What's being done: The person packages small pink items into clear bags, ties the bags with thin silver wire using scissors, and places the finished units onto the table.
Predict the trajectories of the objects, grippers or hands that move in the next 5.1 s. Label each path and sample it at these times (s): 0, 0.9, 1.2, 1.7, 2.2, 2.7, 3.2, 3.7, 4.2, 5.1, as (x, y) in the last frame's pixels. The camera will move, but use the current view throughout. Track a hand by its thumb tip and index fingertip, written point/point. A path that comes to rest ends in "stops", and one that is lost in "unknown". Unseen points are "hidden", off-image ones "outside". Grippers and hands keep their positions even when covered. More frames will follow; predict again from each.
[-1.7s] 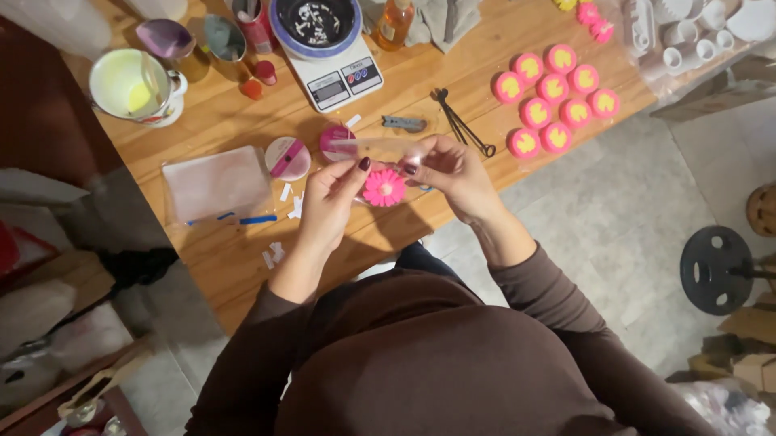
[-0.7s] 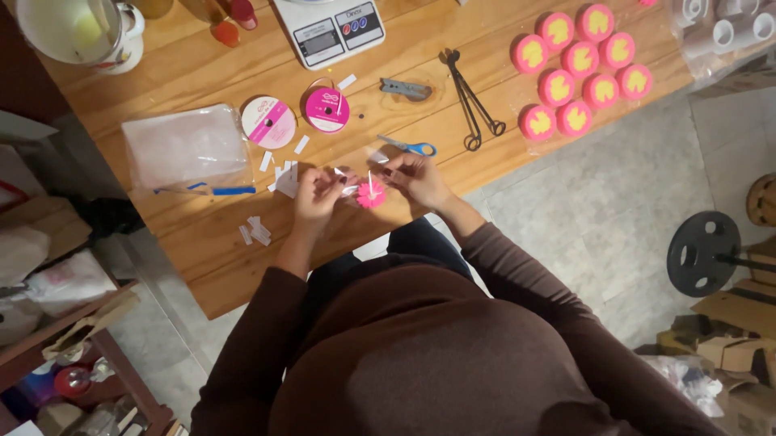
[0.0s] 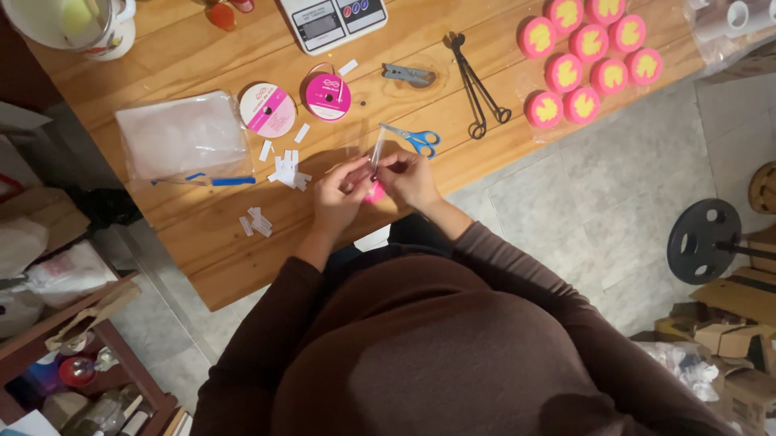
pink flower candle in clear bag: (375, 190) (374, 189) (376, 192) (381, 189) (384, 184) (397, 178) (380, 183) (365, 185) stops
grey clothespin: (407, 75) (407, 75) (407, 75) (407, 75) (414, 72) (405, 151) (381, 151) (365, 153) stops
thin pink ribbon piece: (341, 90) (341, 90) (341, 90) (341, 90) (341, 90) (341, 90) (341, 90) (311, 121) (226, 168) (316, 177)
left hand: (365, 179)/(366, 159) (362, 180)/(371, 172) (366, 178)/(371, 166) (377, 175)/(372, 165) (375, 169)/(369, 159) (389, 164)/(387, 143) (378, 166)/(374, 135) (311, 147)/(310, 135) (223, 176)/(224, 167) (283, 140)/(298, 135)
right hand: (377, 168)/(378, 167) (382, 169)/(378, 165) (382, 173)/(377, 168) (383, 167)/(384, 167) (442, 95)/(442, 81) (429, 153)/(428, 152) (413, 144)/(408, 139) (342, 94)/(345, 97) (334, 126)/(337, 106) (377, 194)/(374, 191)

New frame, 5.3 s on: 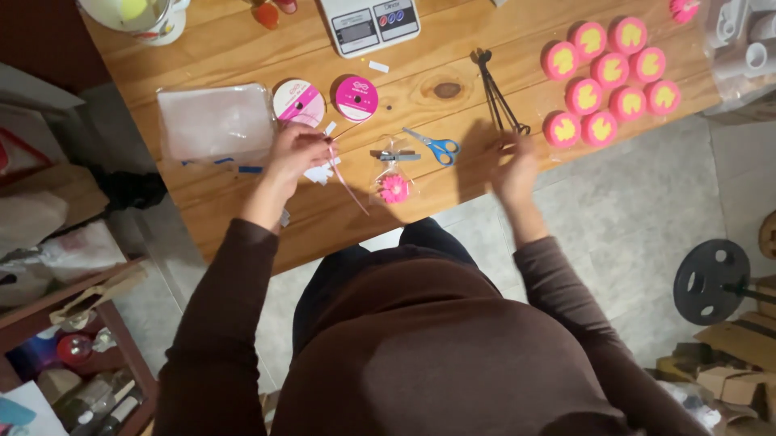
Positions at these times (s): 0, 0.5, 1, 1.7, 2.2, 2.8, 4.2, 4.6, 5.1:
pink flower candle in clear bag: (393, 187) (393, 187) (393, 187) (393, 187) (393, 187) (393, 187) (393, 187) (406, 193) (408, 202)
grey clothespin: (395, 156) (395, 156) (395, 156) (395, 156) (395, 156) (395, 156) (395, 156) (405, 168) (406, 187)
black wick trimmer: (497, 97) (493, 102) (444, 149) (398, 168) (459, 99) (493, 92) stops
thin pink ribbon piece: (341, 179) (343, 186) (337, 188) (329, 199) (325, 201) (385, 221) (416, 133) (414, 143) hidden
left hand: (322, 144)/(321, 137) (332, 152)/(337, 143) (329, 166)/(339, 148) (317, 184)/(332, 149) (321, 182)/(310, 136) (376, 198)/(365, 178) (400, 130)/(394, 134) (401, 142)/(404, 145) (388, 173)/(395, 173)
right hand: (492, 150)/(496, 138) (504, 148)/(507, 133) (489, 170)/(477, 160) (439, 190)/(432, 186) (482, 143)/(485, 121) (405, 231)/(399, 204) (445, 134)/(444, 133) (443, 132)/(435, 139) (435, 165)/(429, 174)

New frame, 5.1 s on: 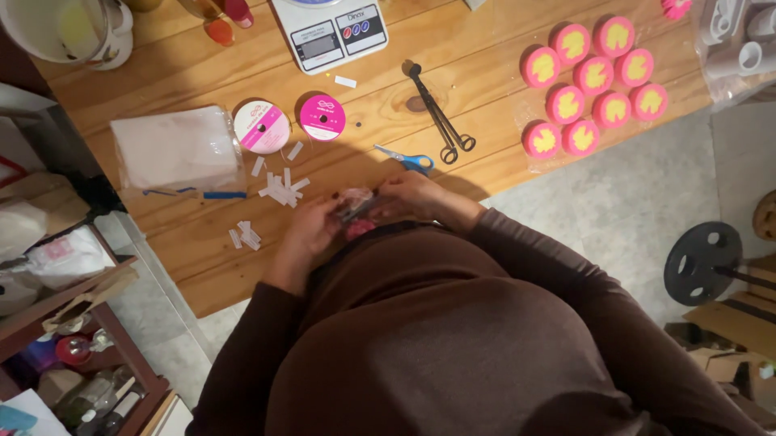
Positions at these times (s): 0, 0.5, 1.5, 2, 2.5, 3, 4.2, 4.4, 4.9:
pink flower candle in clear bag: (359, 224) (362, 224) (369, 198) (370, 198) (380, 194) (381, 193) (383, 193) (382, 191) (378, 196)
grey clothespin: (355, 208) (352, 203) (365, 168) (363, 168) (365, 168) hidden hidden hidden hidden
left hand: (334, 197)/(342, 196) (334, 211)/(342, 210) (357, 194)/(347, 193) (366, 201)/(362, 198) (369, 191)/(368, 166) (365, 182)/(368, 173) (372, 196)/(371, 186) (374, 200)/(373, 191) (371, 185)/(372, 168)
right hand: (380, 187)/(375, 197) (374, 204)/(375, 211) (381, 181)/(383, 182) (378, 184)/(381, 179) (379, 174)/(379, 168) (379, 185)/(378, 176) (380, 180)/(375, 182) (378, 183)/(377, 183) (375, 180)/(379, 176)

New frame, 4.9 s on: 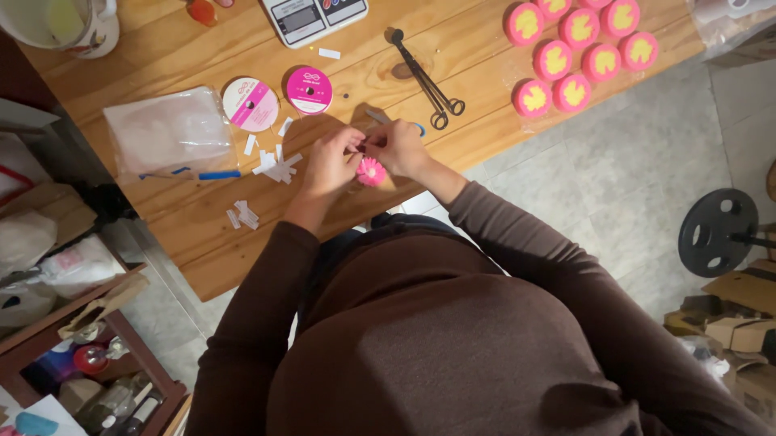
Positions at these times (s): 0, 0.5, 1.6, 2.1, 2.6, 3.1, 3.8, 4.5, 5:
pink flower candle in clear bag: (371, 171) (372, 168) (370, 166) (369, 167) (374, 166) (378, 169) (378, 168) (378, 168) (389, 162)
left hand: (361, 154)/(361, 136) (359, 146)/(363, 130) (353, 139)/(343, 140) (346, 145)/(342, 144) (328, 142)/(323, 143) (341, 136)/(329, 129) (359, 156)/(360, 149) (362, 154)/(367, 150) (340, 155)/(347, 156)
right hand: (365, 149)/(369, 145) (366, 148)/(371, 147) (368, 147)/(372, 151) (372, 150)/(379, 150) (391, 145)/(396, 148) (385, 160)/(386, 156) (387, 153)/(389, 149) (384, 153)/(378, 145) (396, 148)/(400, 139)

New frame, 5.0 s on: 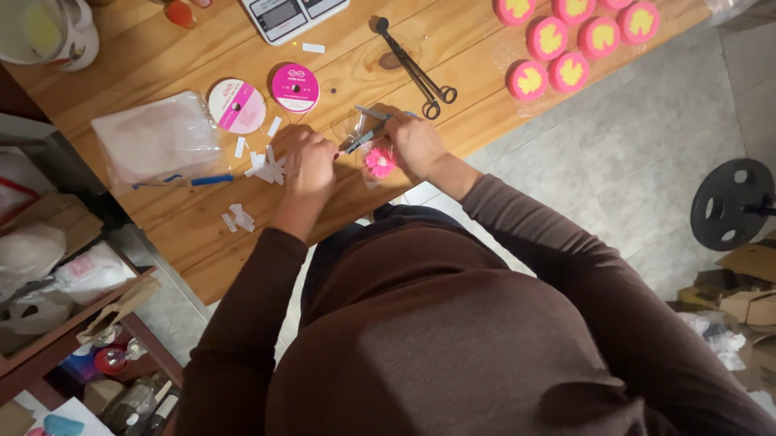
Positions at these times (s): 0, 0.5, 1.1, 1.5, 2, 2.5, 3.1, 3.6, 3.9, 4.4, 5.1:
pink flower candle in clear bag: (380, 161) (371, 152) (353, 159) (364, 162) (356, 154) (359, 170) (371, 185) (354, 174) (321, 176) (273, 305) outside
grey clothespin: (361, 140) (358, 126) (358, 134) (345, 132) (354, 119) (350, 143) (350, 151) (350, 157) (373, 137) hidden hidden
thin pink ribbon piece: (361, 148) (370, 137) (365, 146) (354, 146) (345, 141) (340, 150) (356, 167) (352, 165) (312, 160) hidden hidden
left hand: (329, 157)/(337, 157) (339, 137)/(347, 135) (366, 159)/(362, 153) (352, 151)/(340, 117) (337, 144)/(322, 132) (321, 155)/(316, 147) (348, 158)/(330, 153) (346, 167)/(326, 136) (312, 167)/(305, 160) (233, 303)/(233, 293) outside
right hand: (386, 145)/(390, 136) (385, 159)/(392, 146) (365, 148)/(371, 147) (358, 135)/(358, 133) (366, 135)/(367, 133) (378, 139)/(380, 137) (374, 160)/(371, 147) (368, 161)/(365, 146) (378, 156)/(378, 131) (232, 290)/(220, 289) outside

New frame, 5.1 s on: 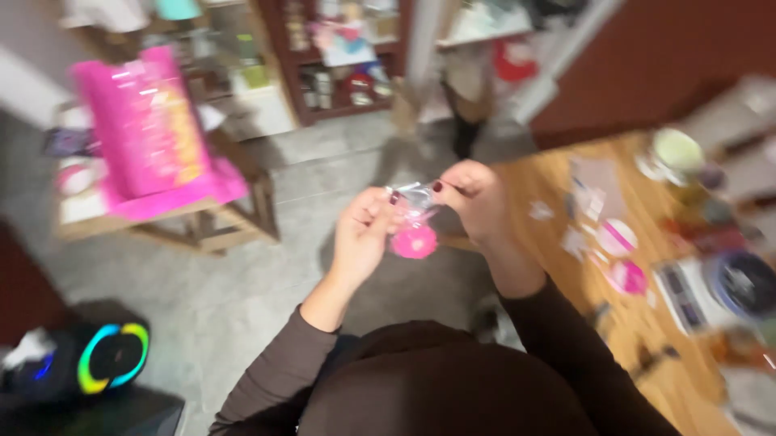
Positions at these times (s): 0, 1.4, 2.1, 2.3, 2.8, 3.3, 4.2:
pink flower candle in clear bag: (413, 239) (90, 151) hidden hidden hidden hidden hidden
empty clear plastic bag: (595, 188) (595, 188) (595, 188) (595, 188) (595, 188) (511, 184) (537, 237)
left hand: (394, 206)/(400, 202) (85, 133)/(85, 125) (380, 241)/(377, 235) (436, 283)/(432, 276) (528, 188)/(536, 189) (536, 182)/(551, 183) (600, 171)/(605, 167)
right hand: (435, 190)/(442, 188) (261, 238)/(264, 240) (396, 401)/(396, 406) (438, 434)/outside (490, 381)/(485, 377) (505, 340)/(501, 337) (572, 288)/(591, 287)

